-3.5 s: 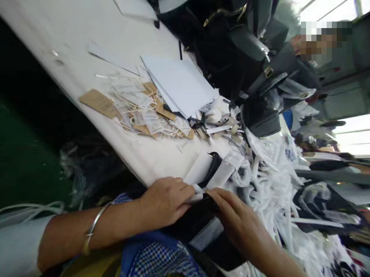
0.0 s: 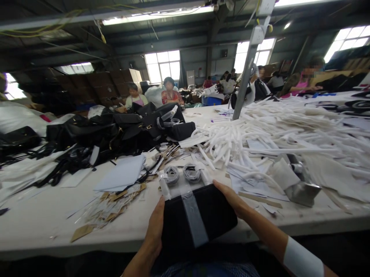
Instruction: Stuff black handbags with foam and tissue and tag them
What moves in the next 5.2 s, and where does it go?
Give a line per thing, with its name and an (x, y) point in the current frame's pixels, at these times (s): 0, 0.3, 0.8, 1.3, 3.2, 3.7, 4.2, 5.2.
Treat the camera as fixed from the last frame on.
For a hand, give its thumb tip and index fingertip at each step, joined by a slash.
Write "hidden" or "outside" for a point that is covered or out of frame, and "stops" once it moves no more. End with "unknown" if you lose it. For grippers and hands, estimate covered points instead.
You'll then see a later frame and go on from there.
black handbag with wrapped handles: (194, 209) (194, 212) (197, 207) (191, 179) stops
black leather strap tag: hidden hidden hidden hidden hidden hidden (168, 133) (231, 266)
left hand: (165, 196)/(172, 192) (159, 196)/(168, 193) (168, 210)/(173, 206) (149, 192)/(152, 190) (168, 145)/(168, 143) (172, 142)/(171, 141) (172, 133)/(172, 134) (207, 231)/(213, 227)
right hand: (215, 180)/(209, 182) (221, 184)/(219, 181) (209, 175)/(208, 182) (223, 177)/(226, 168) unknown

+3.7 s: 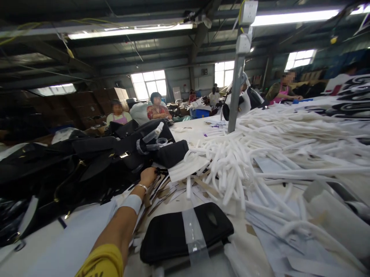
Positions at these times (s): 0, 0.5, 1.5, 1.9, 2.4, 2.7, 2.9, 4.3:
left hand: (159, 172)/(157, 169) (149, 177)/(150, 176) unknown

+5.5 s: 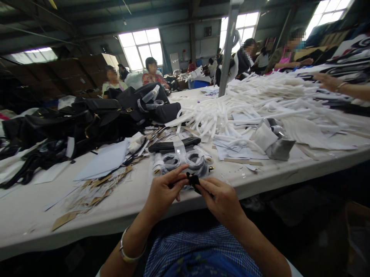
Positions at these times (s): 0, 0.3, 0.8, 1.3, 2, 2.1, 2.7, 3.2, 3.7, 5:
black leather strap tag: (194, 182) (195, 183) (194, 183) (194, 187) (193, 191) (193, 191) (193, 194) (190, 197) (185, 198) (185, 196)
left hand: (187, 181)/(186, 165) (189, 183)/(189, 167) (189, 183)/(193, 170) (191, 184)/(190, 168) (186, 191)/(187, 183) (186, 193)/(188, 185) (185, 198)/(189, 190) (183, 198)/(189, 191) (179, 205)/(184, 202) unknown
right hand: (199, 187)/(192, 184) (202, 187)/(193, 187) (197, 186)/(192, 186) (198, 180)/(196, 183) (198, 190)/(194, 189) (198, 191)/(194, 189) (198, 195)/(195, 193) (196, 199)/(194, 189) (200, 196)/(196, 194) (186, 192)/(182, 209)

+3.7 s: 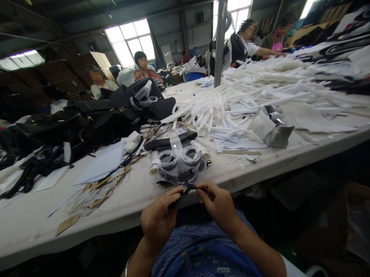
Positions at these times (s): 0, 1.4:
right hand: (198, 191)/(195, 189) (184, 188)/(182, 205)

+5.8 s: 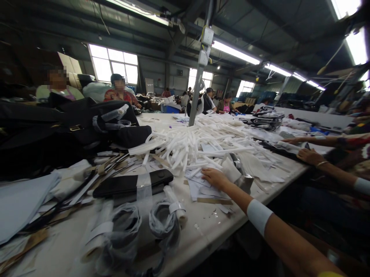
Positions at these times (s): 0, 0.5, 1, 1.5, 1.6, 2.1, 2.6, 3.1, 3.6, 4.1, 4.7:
small white tissue sheet: (203, 178) (201, 175) outside outside outside outside outside outside outside outside outside
right hand: (202, 177)/(199, 174) (204, 167)/(203, 169) (210, 236)/(198, 231) outside outside outside outside outside outside outside outside

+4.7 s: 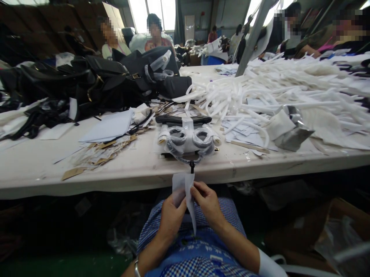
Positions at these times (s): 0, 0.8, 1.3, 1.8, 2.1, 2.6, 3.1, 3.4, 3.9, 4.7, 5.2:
small white tissue sheet: (185, 196) (182, 198) (180, 198) (179, 197) (179, 193) (178, 200) (178, 200) (179, 197) (181, 189) (180, 204) (183, 200)
left hand: (192, 194)/(193, 186) (184, 196)/(185, 191) (181, 196)/(182, 191) (180, 200)/(184, 191) (177, 199)/(181, 189) (179, 198)/(180, 191) (178, 198)/(179, 190) (178, 199)/(180, 190) (173, 202)/(180, 191) (160, 203)/(167, 198) (188, 202)/(187, 205)
right hand: (191, 187)/(188, 185) (187, 176)/(187, 181) (184, 182)/(186, 184) (184, 177)/(185, 185) (180, 191)/(179, 180) (181, 184)/(178, 182) (186, 176)/(181, 172) (181, 184)/(180, 186) (192, 180)/(181, 185) (183, 182)/(185, 185) (184, 181)/(185, 183)

